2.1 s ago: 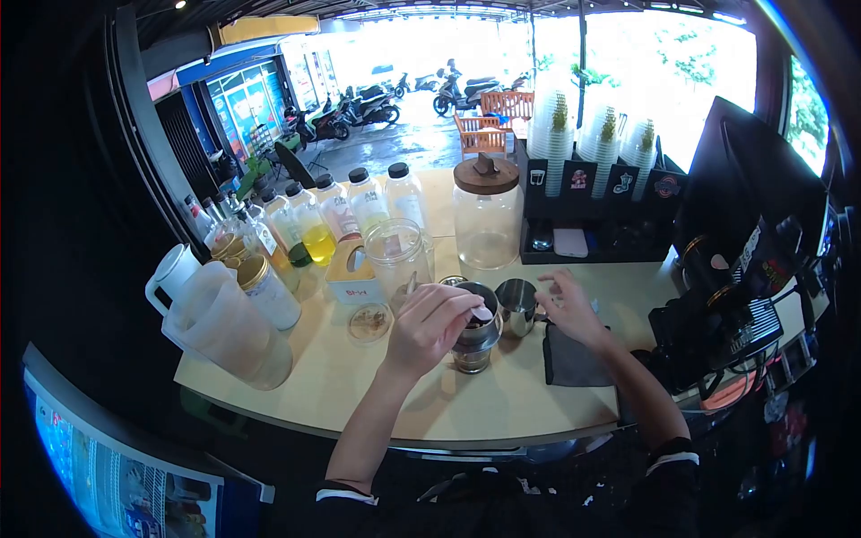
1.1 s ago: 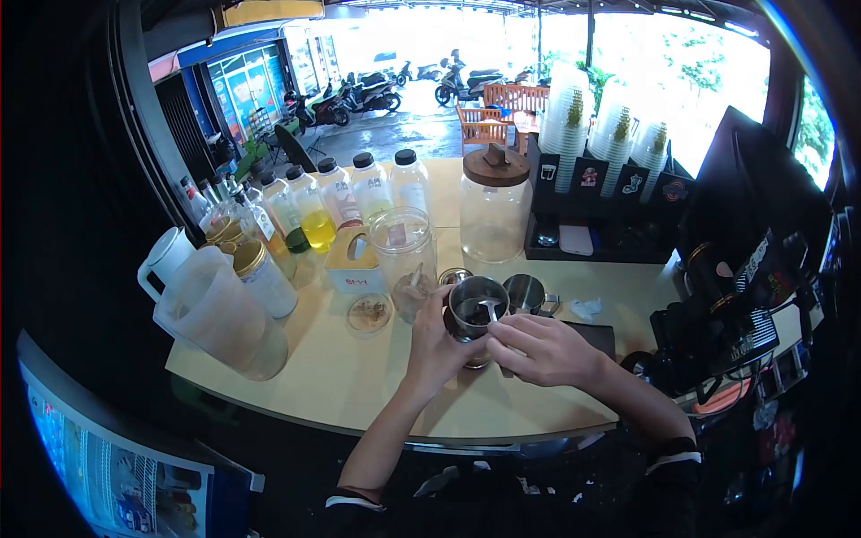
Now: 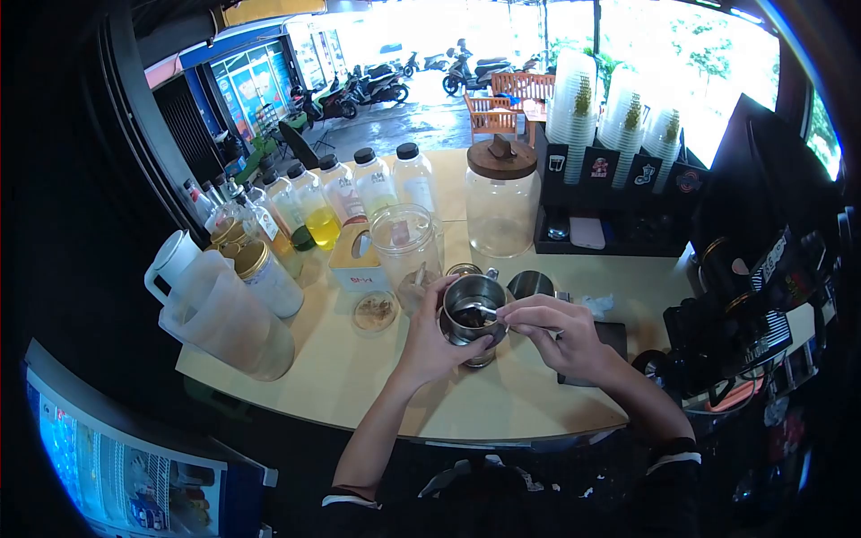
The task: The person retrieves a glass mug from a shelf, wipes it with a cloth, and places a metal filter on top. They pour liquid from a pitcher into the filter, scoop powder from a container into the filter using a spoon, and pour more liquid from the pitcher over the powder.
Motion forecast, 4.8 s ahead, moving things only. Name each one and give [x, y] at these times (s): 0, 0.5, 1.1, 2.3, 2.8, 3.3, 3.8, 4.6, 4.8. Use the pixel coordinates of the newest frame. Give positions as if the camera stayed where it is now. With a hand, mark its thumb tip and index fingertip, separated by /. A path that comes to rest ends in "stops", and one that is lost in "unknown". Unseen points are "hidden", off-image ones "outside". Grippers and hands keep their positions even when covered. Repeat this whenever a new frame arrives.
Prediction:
metal spoon: [496, 313] [501, 314] [512, 291] [525, 293] [519, 303] [527, 293] [529, 305] [532, 291] [526, 293]
metal drip filter cup: [474, 308] [473, 300] [481, 298] [477, 303] [475, 298] stops
left hand: [498, 337]/[459, 275] [494, 327]/[468, 265] [485, 331]/[485, 258] [476, 339]/[486, 264] [478, 334]/[482, 262] [482, 326]/[479, 253] [485, 322]/[475, 252] [481, 324]/[476, 253] [479, 328]/[480, 258]
right hand: [516, 324]/[505, 311] [523, 324]/[515, 311] [533, 310]/[526, 302] [544, 270]/[521, 280] [534, 282]/[516, 288] [542, 280]/[525, 278] [542, 290]/[521, 287] [544, 271]/[523, 279] [540, 268]/[521, 277]

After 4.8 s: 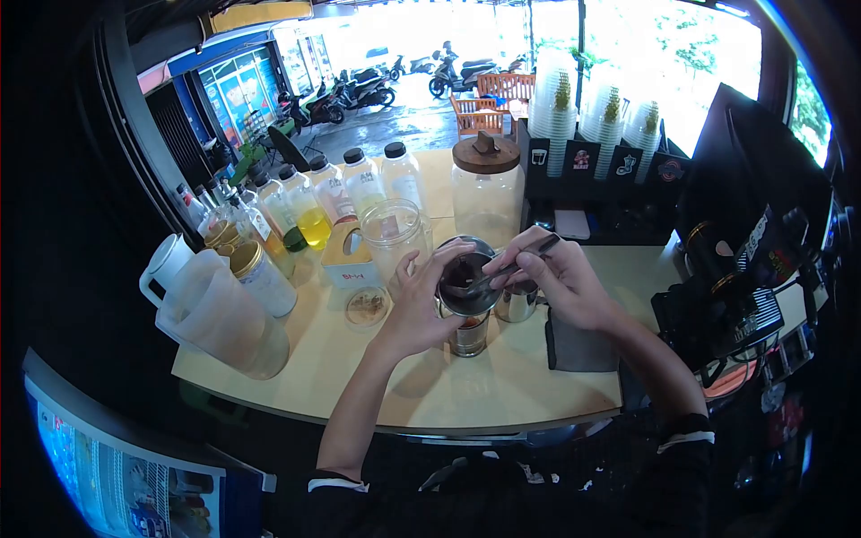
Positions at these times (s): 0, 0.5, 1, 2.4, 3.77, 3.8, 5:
metal spoon: [509, 269] [505, 262] [503, 264] [563, 290] [510, 365] stops
small steel pitcher: [515, 296] [515, 296] [515, 296] [515, 296] [515, 296] [515, 296] [476, 241]
left hand: [468, 313]/[466, 245] [467, 312]/[466, 245] [468, 312]/[468, 245] [467, 305]/[433, 247] [477, 301]/[440, 247] [478, 303]/[441, 249] [478, 314]/[446, 255]
right hand: [522, 248]/[504, 258] [513, 237]/[503, 247] [511, 239]/[498, 252] [592, 283]/[580, 283] [550, 278]/[555, 272] [548, 278]/[551, 276] [496, 206]/[521, 204]

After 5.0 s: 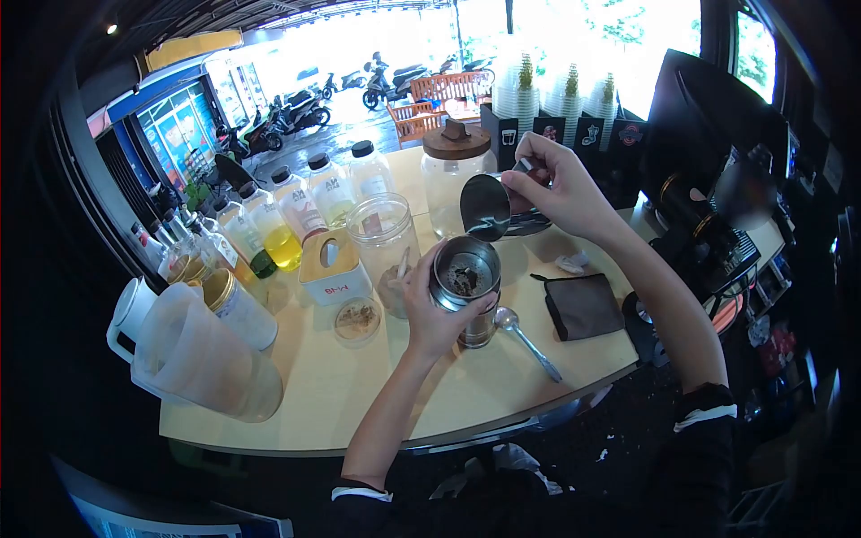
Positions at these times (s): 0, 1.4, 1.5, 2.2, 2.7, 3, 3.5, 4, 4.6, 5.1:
right hand: [504, 175]/[526, 170] [493, 186]/[513, 179] [493, 186]/[514, 179] [486, 186]/[506, 178] [490, 187]/[510, 177] [488, 182]/[501, 170] [501, 183]/[522, 172] [499, 173]/[519, 162] [490, 175]/[510, 162] [492, 179]/[512, 162]

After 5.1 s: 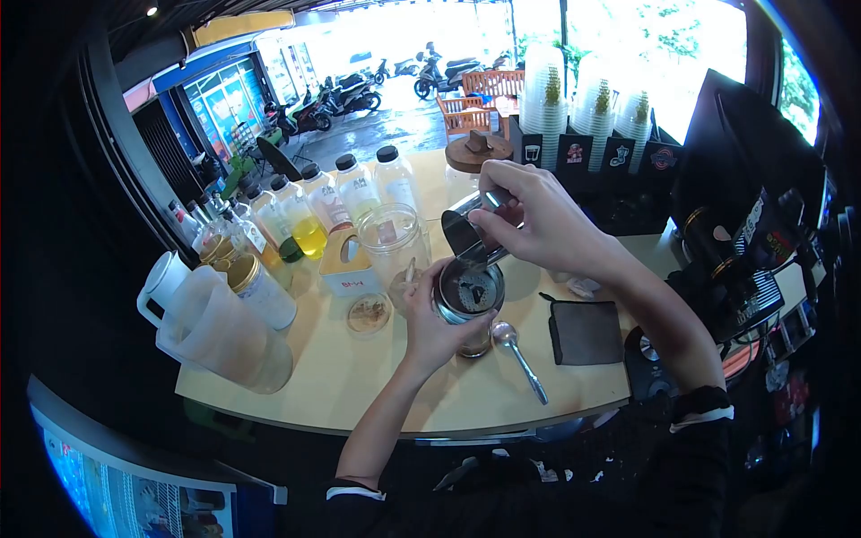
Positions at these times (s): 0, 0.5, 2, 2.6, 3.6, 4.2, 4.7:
small steel pitcher: [479, 227] [492, 237] [532, 269] [518, 282] stops
left hand: [492, 312]/[450, 257] [484, 321]/[444, 260] [473, 312]/[444, 258] [477, 309]/[445, 257] [472, 316]/[448, 256] stops
right hand: [476, 213]/[500, 197] [492, 214]/[517, 203] [544, 243]/[558, 250] [540, 260]/[543, 270] [542, 270]/[542, 282] stops

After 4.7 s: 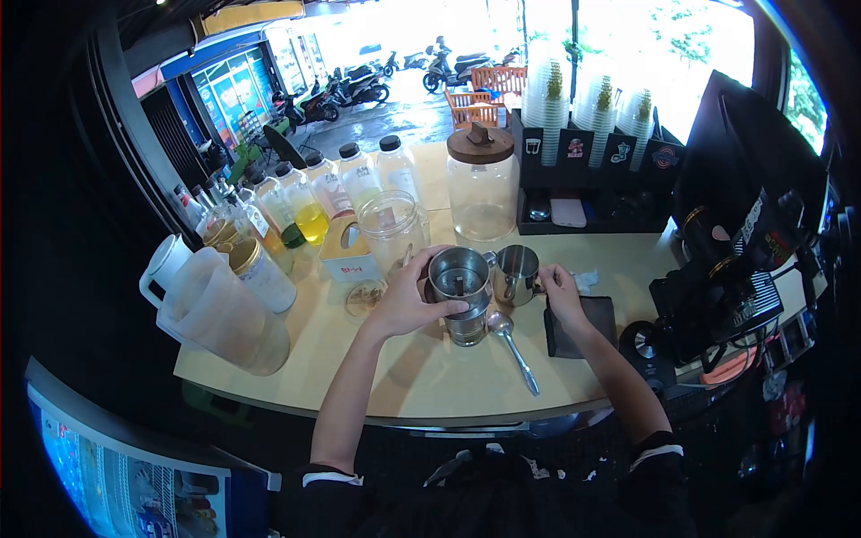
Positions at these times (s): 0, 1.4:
metal drip filter cup: [459, 278] [437, 299]
left hand: [467, 304]/[451, 245] [420, 290]/[377, 249]
right hand: [539, 265]/[539, 275] [384, 235]/[383, 227]

